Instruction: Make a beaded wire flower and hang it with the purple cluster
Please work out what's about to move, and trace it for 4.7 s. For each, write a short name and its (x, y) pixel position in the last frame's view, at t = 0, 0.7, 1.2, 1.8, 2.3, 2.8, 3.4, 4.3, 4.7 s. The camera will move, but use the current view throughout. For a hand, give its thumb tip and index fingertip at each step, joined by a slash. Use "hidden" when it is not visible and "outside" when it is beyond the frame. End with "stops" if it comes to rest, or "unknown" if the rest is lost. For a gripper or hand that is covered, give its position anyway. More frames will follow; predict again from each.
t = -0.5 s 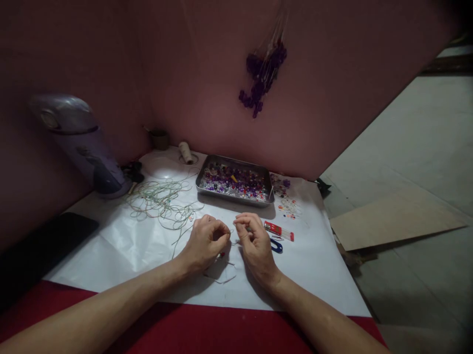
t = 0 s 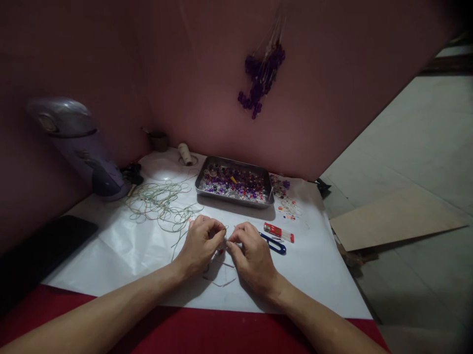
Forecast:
small beaded piece on green cord: (222, 246) (222, 246) (221, 245) (228, 243) (231, 242) (227, 242) (225, 245) (229, 242) (230, 243)
left hand: (223, 230)/(224, 238) (223, 232)/(224, 240) (223, 231)/(223, 238) (225, 234)/(226, 242) (226, 236)/(227, 242) (225, 232)/(230, 237) (216, 226)/(222, 229) (231, 233)/(235, 238) (227, 232)/(230, 240)
right hand: (231, 243)/(230, 247) (238, 232)/(236, 235) (234, 239)/(237, 235) (231, 237)/(235, 230) (233, 234)/(233, 239) (231, 235)/(233, 239) (237, 228)/(238, 234) (232, 231)/(234, 235) (234, 231)/(236, 227)

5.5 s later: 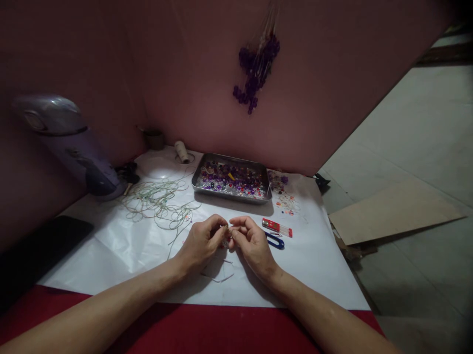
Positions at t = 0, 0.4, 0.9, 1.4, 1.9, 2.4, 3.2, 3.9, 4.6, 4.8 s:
left hand: (227, 227)/(229, 235) (227, 226)/(229, 232) (225, 227)/(228, 223) (222, 228)/(226, 224) (227, 227)/(229, 221) (228, 227)/(228, 234) (227, 225)/(227, 231) (226, 225)/(227, 231) (224, 223)/(228, 224) (226, 224)/(228, 224)
right hand: (230, 230)/(232, 224) (229, 231)/(227, 232) (231, 228)/(230, 233) stops

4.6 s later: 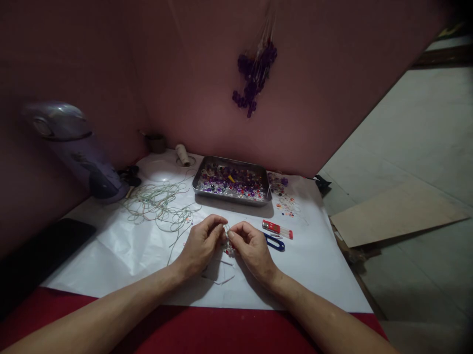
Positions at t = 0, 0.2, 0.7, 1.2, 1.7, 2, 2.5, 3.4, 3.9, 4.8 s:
left hand: (224, 225)/(228, 226) (226, 226)/(228, 226) (228, 232)/(227, 227) (217, 225)/(220, 223) (231, 231)/(232, 226) (229, 228)/(230, 236) (229, 227)/(230, 235) (230, 228)/(232, 230) (230, 239)/(234, 237) (223, 232)/(227, 235)

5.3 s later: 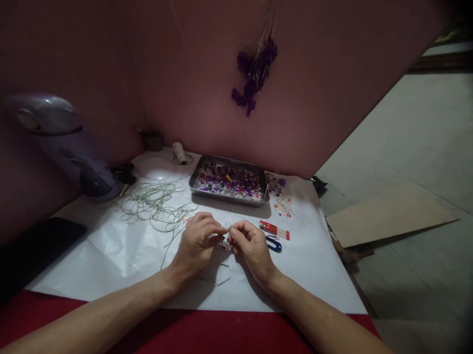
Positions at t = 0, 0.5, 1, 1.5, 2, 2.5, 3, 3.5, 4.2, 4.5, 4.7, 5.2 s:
small beaded piece on green cord: (228, 245) (228, 246) (228, 246) (227, 245) (228, 245) (227, 245) (224, 245) (223, 246) (219, 246) stops
left hand: (224, 233)/(228, 235) (220, 227)/(224, 232) (217, 227)/(222, 229) (217, 230)/(231, 221) (221, 230)/(223, 234) (220, 231)/(219, 237) (223, 230)/(223, 231) (225, 232)/(227, 237) (227, 231)/(223, 235) (227, 228)/(222, 232) (226, 228)/(221, 229) (225, 230)/(220, 224)

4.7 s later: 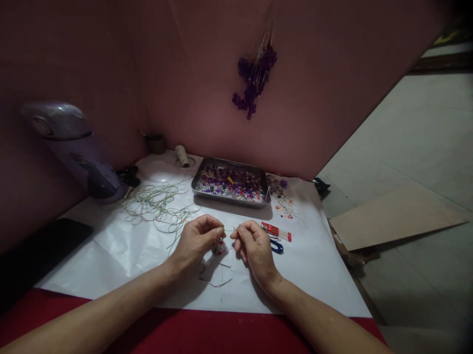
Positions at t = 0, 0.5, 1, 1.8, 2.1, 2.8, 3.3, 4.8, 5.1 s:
left hand: (227, 229)/(223, 230) (227, 231)/(222, 225) (227, 228)/(224, 225) (228, 235)/(225, 223) (232, 241)/(230, 225) (230, 237)/(226, 221) (227, 234)/(223, 221) (229, 237)/(225, 226) (225, 231)/(218, 217)

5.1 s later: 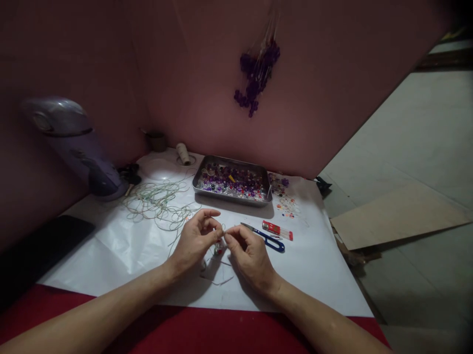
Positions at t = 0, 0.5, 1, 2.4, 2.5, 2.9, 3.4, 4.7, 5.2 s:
left hand: (226, 229)/(219, 215) (225, 230)/(219, 218) (227, 233)/(223, 221) (223, 232)/(220, 219) (223, 233)/(221, 220) (223, 236)/(227, 224) (225, 234)/(230, 231) (216, 225)/(218, 232) (213, 224)/(215, 230)
right hand: (227, 234)/(226, 242) (232, 235)/(233, 245) (228, 238)/(230, 239) (229, 239)/(232, 238) (229, 238)/(232, 237) (228, 237)/(228, 233) (227, 236)/(229, 241) (233, 229)/(235, 232) (233, 229)/(235, 232)

